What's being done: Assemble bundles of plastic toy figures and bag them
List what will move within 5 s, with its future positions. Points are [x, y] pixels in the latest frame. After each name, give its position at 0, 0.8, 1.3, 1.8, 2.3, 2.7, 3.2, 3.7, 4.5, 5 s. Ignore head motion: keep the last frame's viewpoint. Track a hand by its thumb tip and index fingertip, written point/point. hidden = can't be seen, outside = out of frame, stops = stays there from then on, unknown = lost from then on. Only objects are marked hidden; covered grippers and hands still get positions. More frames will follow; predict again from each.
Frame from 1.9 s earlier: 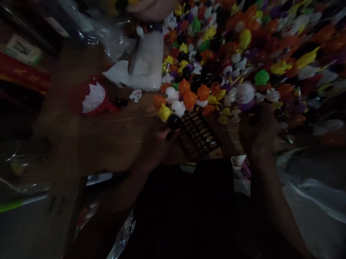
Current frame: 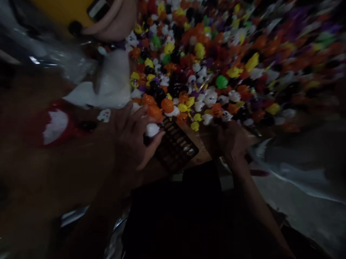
orange pumpkin stick toy: [217, 111] [176, 120] [172, 119] [168, 121] [157, 122] stops
orange pumpkin stick toy: hidden hidden hidden hidden hidden hidden hidden [212, 119] [181, 134] [194, 135]
left hand: [160, 130]/[157, 120] [161, 132]/[159, 123] [161, 133]/[157, 124] [168, 131]/[165, 114] [163, 127]/[165, 119] [163, 124]/[162, 115] [177, 159]/[183, 153] [173, 160]/[176, 147] [183, 136]/[187, 125] [151, 162]/[154, 154]
right hand: [216, 127]/[218, 123] [169, 128]/[171, 129] [163, 129]/[167, 131] [164, 132]/[165, 132] [236, 126]/[237, 125] [231, 129]/[230, 129] [231, 121]/[230, 123] [216, 132]/[217, 134] [191, 151]/[186, 147] [177, 153]/[179, 151]

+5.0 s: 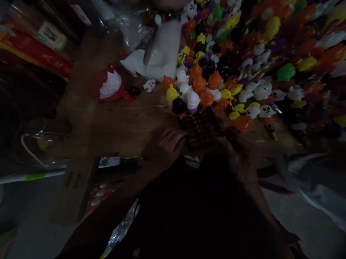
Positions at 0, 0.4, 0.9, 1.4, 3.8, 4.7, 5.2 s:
orange pumpkin stick toy: [242, 124] [237, 110] [232, 95] [208, 130] hidden hidden hidden

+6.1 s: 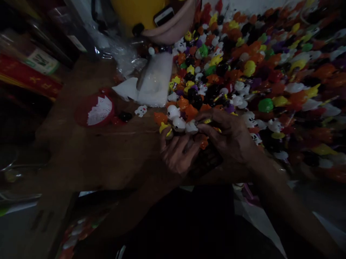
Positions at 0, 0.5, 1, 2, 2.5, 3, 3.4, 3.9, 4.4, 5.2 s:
red Santa stick toy: hidden hidden hidden hidden hidden hidden [209, 140] [204, 141] [220, 139] [204, 149]
left hand: [199, 146]/[203, 137] [198, 144]/[201, 136] [198, 142]/[202, 139] [197, 142]/[196, 138] [205, 138]/[210, 122] [184, 132]/[194, 122] [195, 146]/[203, 131] [181, 167]/[189, 158] [191, 164]/[196, 159] [209, 157]/[207, 157]

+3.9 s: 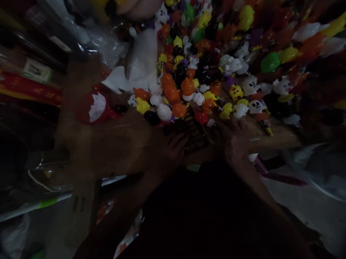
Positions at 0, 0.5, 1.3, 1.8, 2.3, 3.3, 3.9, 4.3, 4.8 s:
red Santa stick toy: [202, 118] [217, 110] [203, 124] [209, 147] [210, 125] [210, 79] [214, 78] [195, 60] [208, 95]
left hand: [181, 148]/[188, 138] [189, 142]/[194, 136] [206, 132]/[205, 133] [204, 146]/[205, 135] unknown
right hand: [215, 127]/[213, 124] [216, 130]/[210, 131] [269, 128]/[270, 126] [243, 107]/[241, 102] [189, 102]/[187, 103] [192, 107]/[184, 107] [206, 90]/[204, 92] [177, 84]/[180, 86] [191, 104]/[196, 109]

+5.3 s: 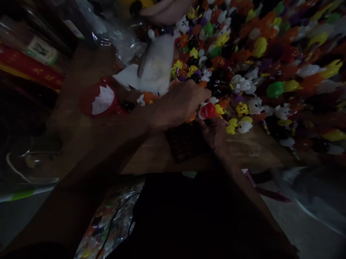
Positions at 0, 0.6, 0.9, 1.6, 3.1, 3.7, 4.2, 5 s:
red Santa stick toy: [207, 112] [200, 111] [198, 110] [197, 109] [203, 105] stops
black toy with white collar: hidden hidden hidden hidden hidden [215, 135] [199, 155] [191, 133]
right hand: [194, 115]/[196, 116] [192, 120]/[193, 120] [192, 121]/[191, 118] [192, 130]/[185, 116] [283, 153]/[283, 146] [227, 147]/[223, 141] [205, 162]/[201, 156] [190, 147]/[187, 143]

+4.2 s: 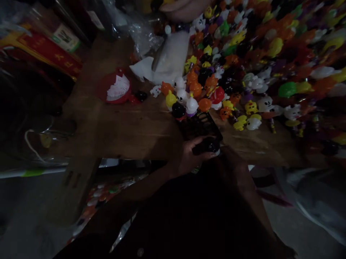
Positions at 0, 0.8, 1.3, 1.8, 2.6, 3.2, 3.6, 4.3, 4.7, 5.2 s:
black toy with white collar: [209, 146] [202, 125] [194, 132] [185, 136] [172, 142] [169, 143] [174, 144] [199, 144] [225, 131] [217, 135]
white skull toy with orange collar: hidden hidden hidden [287, 116] [201, 123] [191, 122] [190, 123] [183, 123] stops
left hand: [218, 154]/[216, 138] [184, 134]/[185, 126] [200, 141]/[200, 135] unknown
right hand: [214, 154]/[210, 148] [200, 137]/[197, 135] [210, 142]/[207, 137] [269, 126]/[265, 124] [187, 131]/[189, 132] [183, 129]/[186, 129] [183, 129]/[186, 131] [190, 151]/[188, 154] [209, 142]/[203, 142] [209, 146]/[206, 144]

